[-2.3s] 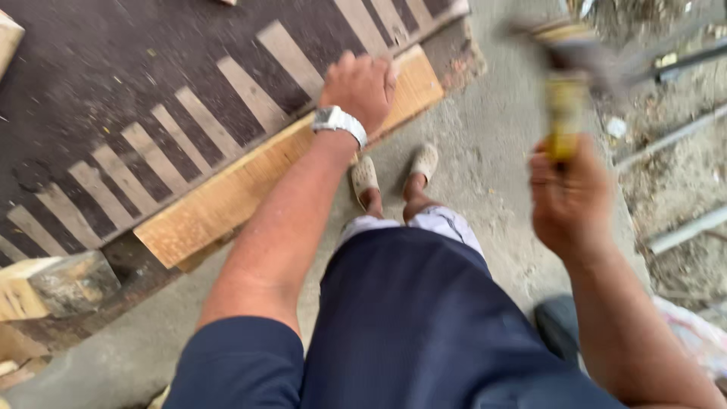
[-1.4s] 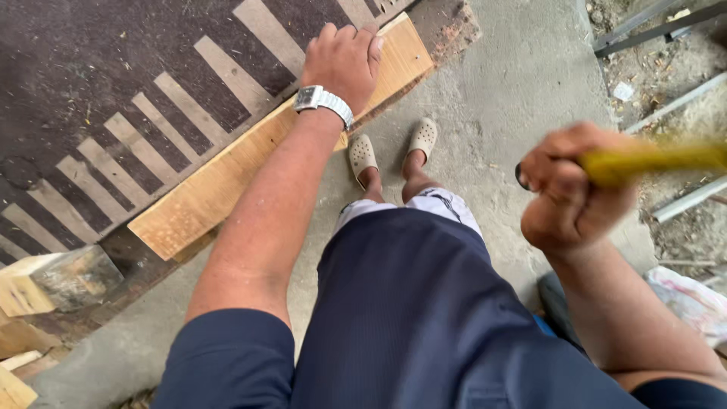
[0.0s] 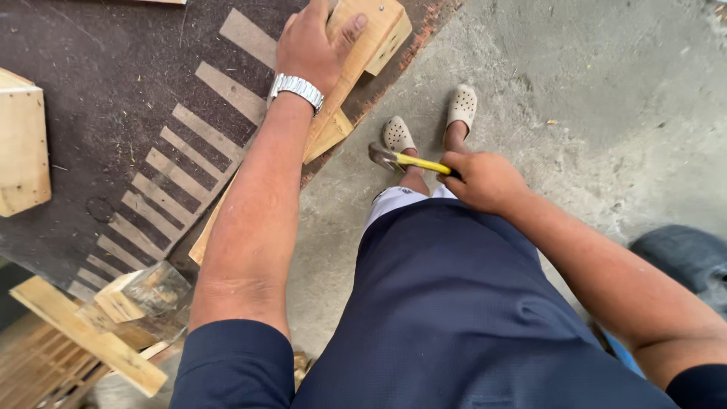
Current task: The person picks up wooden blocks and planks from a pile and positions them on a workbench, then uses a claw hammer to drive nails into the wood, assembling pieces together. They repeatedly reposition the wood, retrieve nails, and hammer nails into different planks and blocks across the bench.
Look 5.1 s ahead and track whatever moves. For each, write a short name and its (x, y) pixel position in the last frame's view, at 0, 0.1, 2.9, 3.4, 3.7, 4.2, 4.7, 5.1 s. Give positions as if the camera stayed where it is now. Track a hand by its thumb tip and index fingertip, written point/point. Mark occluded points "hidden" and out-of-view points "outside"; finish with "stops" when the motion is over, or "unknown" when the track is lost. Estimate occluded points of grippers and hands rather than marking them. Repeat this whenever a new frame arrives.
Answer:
claw hammer with yellow handle: (416, 162) (414, 151) outside (556, 121) (535, 143) (509, 145) (507, 127) (475, 74)
long light wooden plank: (312, 119) (318, 122) hidden (277, 129) stops
bunch of dark nails: hidden hidden hidden hidden (316, 76) (322, 49) (351, 32) (344, 33)
left hand: (366, 22)/(332, 8) (388, 33)/(348, 13) unknown
right hand: (444, 180)/(446, 172) (441, 172)/(441, 162) outside (597, 176)/(599, 142) (567, 202)/(570, 170) (541, 206)/(546, 173) (534, 190)/(538, 152) (510, 150)/(514, 97)

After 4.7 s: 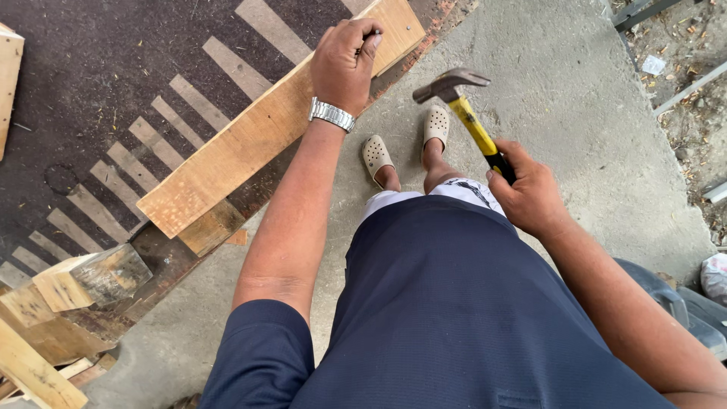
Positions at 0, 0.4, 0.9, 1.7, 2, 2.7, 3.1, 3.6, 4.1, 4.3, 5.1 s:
claw hammer with yellow handle: (473, 125) (455, 79) (455, 60) (458, 57) (444, 71) (422, 65) (416, 53) (404, 78) (402, 62) outside (445, 31)
long light wooden plank: (282, 117) (282, 117) (282, 117) (282, 117) (275, 119) (271, 120) (266, 120) (264, 116) (258, 113) (258, 113) (261, 99)
left hand: (380, 33)/(377, 31) (374, 32)/(371, 28) (376, 34)/(373, 27) (365, 38)/(366, 20) (334, 34)/(323, 24) (320, 30)/(308, 39) (314, 26)/(304, 36) (315, 21)/(306, 30) (308, 14)/(303, 26) (309, 15)/(303, 23) (321, 2)/(312, 9)
right hand: (490, 172)/(493, 146) (474, 134)/(479, 98) (464, 106)/(469, 80) (465, 109)/(472, 90) (462, 116)/(470, 102) (439, 106)/(450, 104) (453, 92)/(460, 92) (428, 106)/(442, 110) (419, 93)/(435, 100) (487, 70)/(486, 78) (455, 75)/(467, 80)

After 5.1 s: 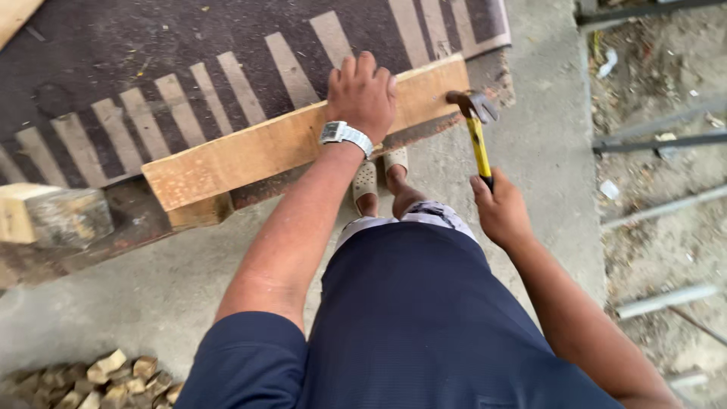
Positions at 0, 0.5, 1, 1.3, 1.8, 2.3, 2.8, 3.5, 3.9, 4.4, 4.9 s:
claw hammer with yellow handle: (478, 142) (431, 11) (333, 27) (333, 27) (333, 27) (333, 27) (333, 27) (333, 27) (333, 27) hidden hidden
long light wooden plank: (307, 134) (341, 136) (288, 148) (259, 148) (258, 146) (297, 134) (265, 144) (243, 158) (274, 149) (259, 147) (247, 141)
square wooden block: (200, 210) (200, 210) (201, 211) (179, 204) (315, 109) stops
square wooden block: (382, 175) (382, 175) hidden hidden hidden (290, 179) (150, 272) (104, 206) (146, 194) (112, 205) (119, 198)
left hand: (394, 84)/(383, 84) (336, 161)/(320, 130) (227, 211)/(173, 220) (203, 215)/(151, 217) (315, 197)/(295, 162) (308, 196)/(275, 163) (201, 269)/(146, 261) (160, 216)/(107, 183) (191, 207)/(151, 166) (195, 216)/(153, 166) (289, 159)/(289, 128)
right hand: (476, 181)/(482, 187) (473, 54)/(473, 26) (299, 183)/(250, 125) (275, 180)/(230, 123) (298, 178)/(264, 106) (338, 159)/(301, 98) (222, 210)/(151, 158) (209, 211)/(165, 151) (240, 199)/(204, 140) (225, 196)/(177, 138) (194, 197)/(129, 131)

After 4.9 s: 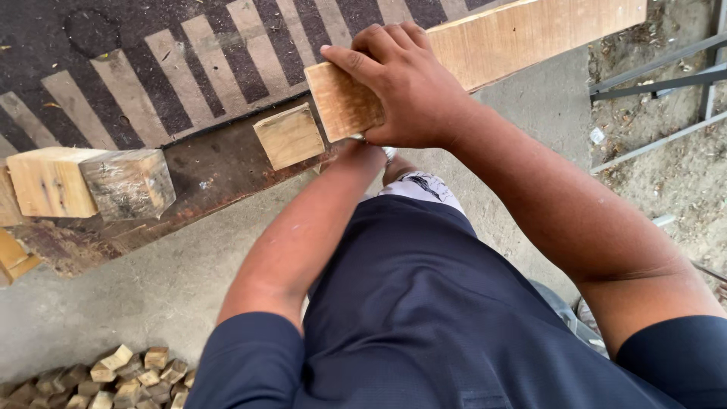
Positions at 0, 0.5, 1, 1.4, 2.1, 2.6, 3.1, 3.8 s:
long light wooden plank: (477, 51) (472, 66) (417, 90) (406, 98) (394, 105) (379, 113) stops
square wooden block: (289, 136) (289, 136) (270, 153) (267, 154) (265, 161) (261, 162) (261, 163) (250, 168)
left hand: (429, 92)/(421, 60) (302, 180)/(288, 167) (299, 171)/(262, 120) (307, 166)/(263, 118) (296, 173)/(259, 124) (301, 170)/(256, 124) (296, 174)/(254, 124) (296, 179)/(248, 129)
right hand: (367, 131)/(326, 48) (345, 155)/(306, 90) (327, 157)/(283, 100) (315, 166)/(268, 110) (314, 169)/(272, 117) (312, 169)/(269, 119) (311, 169)/(262, 122) (304, 176)/(260, 123)

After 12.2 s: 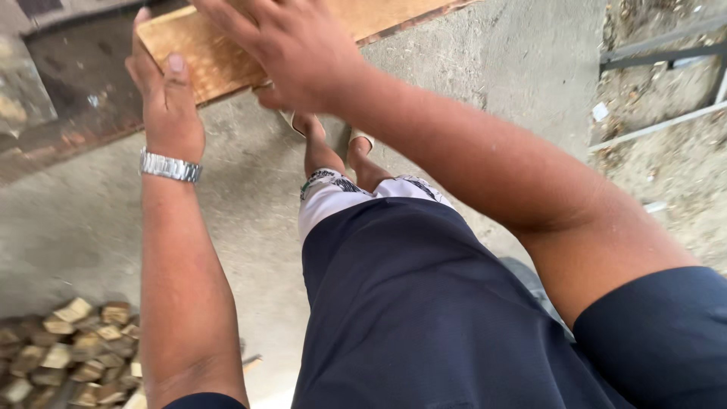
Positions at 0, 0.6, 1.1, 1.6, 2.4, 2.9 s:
long light wooden plank: (324, 17) (324, 7) (302, 14) (338, 14) outside outside
left hand: (175, 60)/(145, 23) (159, 55)/(121, 25) (160, 53)/(125, 29) (223, 102)/(157, 2) (214, 99)/(121, 13) (253, 245)/(248, 230)

